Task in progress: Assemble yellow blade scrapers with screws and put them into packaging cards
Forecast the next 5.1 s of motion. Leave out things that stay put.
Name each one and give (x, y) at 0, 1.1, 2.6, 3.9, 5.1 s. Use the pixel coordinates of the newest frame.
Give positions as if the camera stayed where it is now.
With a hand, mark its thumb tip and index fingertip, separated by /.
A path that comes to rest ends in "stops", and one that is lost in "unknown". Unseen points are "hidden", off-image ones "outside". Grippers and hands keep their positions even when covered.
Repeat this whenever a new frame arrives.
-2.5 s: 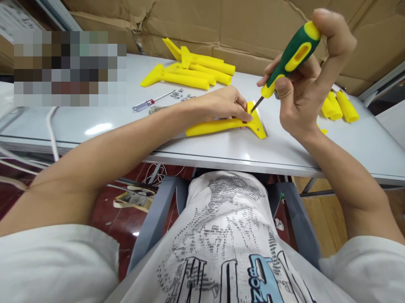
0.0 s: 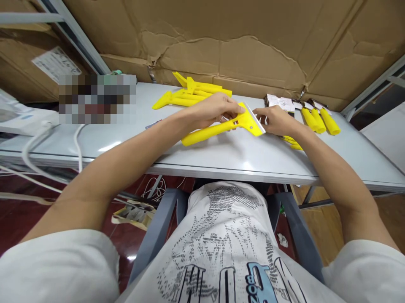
yellow scraper with blade: (227, 126) (227, 94) (215, 63) (241, 87) (248, 91)
black and white packaging card: (278, 103) (284, 92) (255, 100) (286, 89) hidden
left hand: (244, 112)/(241, 117) (229, 72)/(230, 77) (191, 36)/(202, 39) (241, 73)/(233, 91) (244, 71)/(235, 94)
right hand: (255, 125)/(247, 116) (289, 74)/(275, 69) (259, 96)/(258, 88) (290, 78)/(307, 63) unknown

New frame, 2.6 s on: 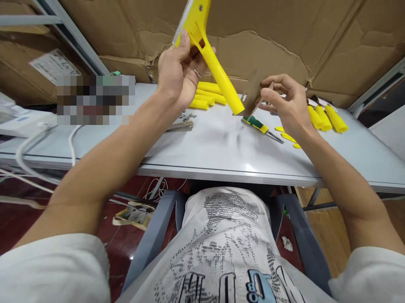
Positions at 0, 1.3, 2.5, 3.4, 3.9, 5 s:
yellow scraper with blade: (211, 57) (232, 82) (244, 88) (241, 84) (240, 95) (250, 89)
black and white packaging card: (253, 94) (286, 82) hidden (265, 87) (258, 99) (236, 80)
left hand: (185, 29)/(196, 30) (238, 66)/(230, 87) (241, 63)/(232, 90) (240, 60)/(236, 91) (247, 90)/(236, 102) (234, 83)/(222, 63)
right hand: (258, 92)/(257, 84) (292, 71)/(310, 54) unknown

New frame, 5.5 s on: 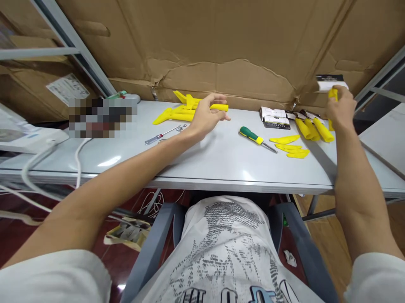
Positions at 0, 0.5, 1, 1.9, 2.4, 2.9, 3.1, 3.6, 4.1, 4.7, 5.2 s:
yellow scraper with blade: (333, 96) (335, 119) (336, 131) (327, 129) stops
black and white packaging card: (332, 82) (328, 109) (324, 110) (315, 113) stops
yellow scraper handle: (177, 116) (177, 116) (177, 116) (177, 116) (177, 116) (181, 118) (182, 109) (225, 112) (223, 131) (225, 132) (230, 134)
small clear-handled screwdriver: (159, 136) (159, 136) (159, 136) (159, 136) (159, 136) (159, 136) (159, 136) (159, 136) (159, 136) (152, 125) (161, 123)
left hand: (223, 116)/(226, 100) (224, 118)/(230, 105) (225, 121)/(233, 110) (225, 124)/(233, 119) (191, 110)/(189, 102) (185, 113)/(167, 107) (177, 96)/(168, 95) (213, 97)/(203, 94) (170, 129)/(170, 124) (156, 122)/(158, 121) unknown
right hand: (327, 93)/(317, 89) (328, 115)/(335, 112) (319, 123)/(323, 120) (324, 107)/(331, 103) (274, 108)/(270, 104) (275, 115)/(270, 114) (275, 116)/(269, 114) (253, 119)/(250, 96) (245, 138)/(231, 135) (243, 144)/(230, 140) (242, 144)/(231, 141)

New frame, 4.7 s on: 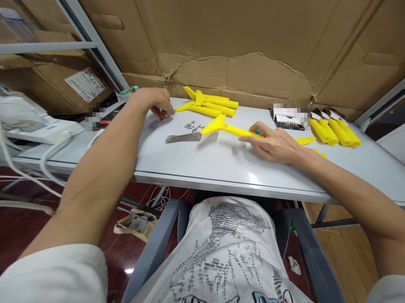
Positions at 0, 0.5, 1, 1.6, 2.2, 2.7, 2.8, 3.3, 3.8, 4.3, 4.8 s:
green and yellow screwdriver: (258, 132) (258, 132) (258, 132) (258, 132) (258, 132) (258, 132) (258, 132) (258, 132) (263, 135) (271, 136) (271, 137)
yellow scraper handle: (235, 130) (239, 133) (249, 141) (249, 143) (249, 145) (249, 145) (249, 145) (249, 145) (249, 145) (239, 150) (232, 149)
small clear-handled screwdriver: (161, 120) (169, 119) (179, 117) stops
flat metal blade: hidden hidden hidden (186, 133) (241, 124) (252, 120) (252, 120) (250, 123) (245, 123) (248, 134) (248, 124)
right hand: (252, 144)/(239, 139) (252, 144)/(240, 140) (243, 151)/(242, 144) (246, 147)/(246, 146) (251, 128)/(248, 115) (255, 122)/(260, 125) (254, 123)/(261, 125) (250, 131)/(258, 130) (263, 137)/(258, 124) (266, 123)/(263, 124) (250, 133)/(254, 133)

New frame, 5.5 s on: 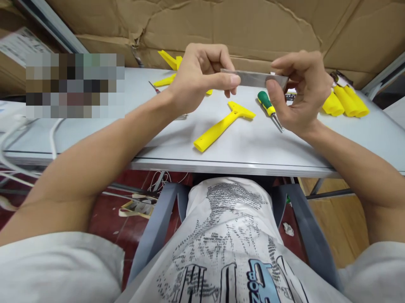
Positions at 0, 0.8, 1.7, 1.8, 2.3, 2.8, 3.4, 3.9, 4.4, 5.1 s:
yellow scraper handle: (223, 125) (223, 127) (214, 112) (214, 111) (214, 113) (214, 114) (213, 113) (214, 113) (214, 113) (217, 109)
flat metal blade: (254, 80) (248, 95) (244, 101) (246, 104) (251, 96) (251, 88) (250, 95) (248, 97) (247, 99) (257, 99)
left hand: (248, 75)/(229, 82) (240, 116)/(236, 108) (231, 104)/(239, 66) (232, 103)/(242, 68) (237, 106)/(245, 86) (256, 97)/(247, 86) (257, 93)/(244, 88) (257, 100)/(239, 92) (257, 101)/(238, 94) (191, 106)/(187, 93)
right hand: (269, 84)/(267, 68) (249, 91)/(252, 84) (244, 109)/(249, 106) (243, 109)/(251, 107) (240, 100)/(256, 99) (243, 94)/(255, 93) (240, 103)/(247, 94) (236, 112)/(253, 108) (237, 120)/(252, 115) (242, 109)/(258, 110)

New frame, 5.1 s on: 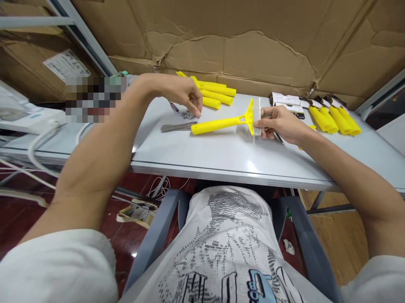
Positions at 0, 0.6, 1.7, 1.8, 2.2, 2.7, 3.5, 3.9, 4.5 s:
yellow scraper handle: (224, 123) (219, 128) (217, 129) (217, 129) (216, 128) (216, 127) (216, 128) (216, 127) (218, 124)
flat metal blade: (259, 116) (253, 119) (248, 120) (247, 120) (248, 131) (248, 134) (249, 131) (251, 124) (253, 113)
yellow plastic clamp plate: (311, 128) (311, 128) (296, 126) (293, 115) (253, 113) (248, 118) (246, 116) stops
left hand: (201, 119)/(198, 107) (257, 117)/(243, 120) (248, 121)/(238, 123) (247, 122)/(238, 123) (243, 120)/(240, 122) (240, 119)/(238, 121) (246, 120)/(245, 119) (248, 119)/(245, 119) (252, 118)/(246, 115)
right hand: (247, 124)/(260, 125) (241, 131)/(257, 131) (288, 128)/(293, 123) (286, 115)/(295, 111) (258, 120)/(256, 122) (254, 125)/(251, 127) (251, 125)/(247, 127) (252, 125)/(246, 128) (248, 124)/(251, 98)

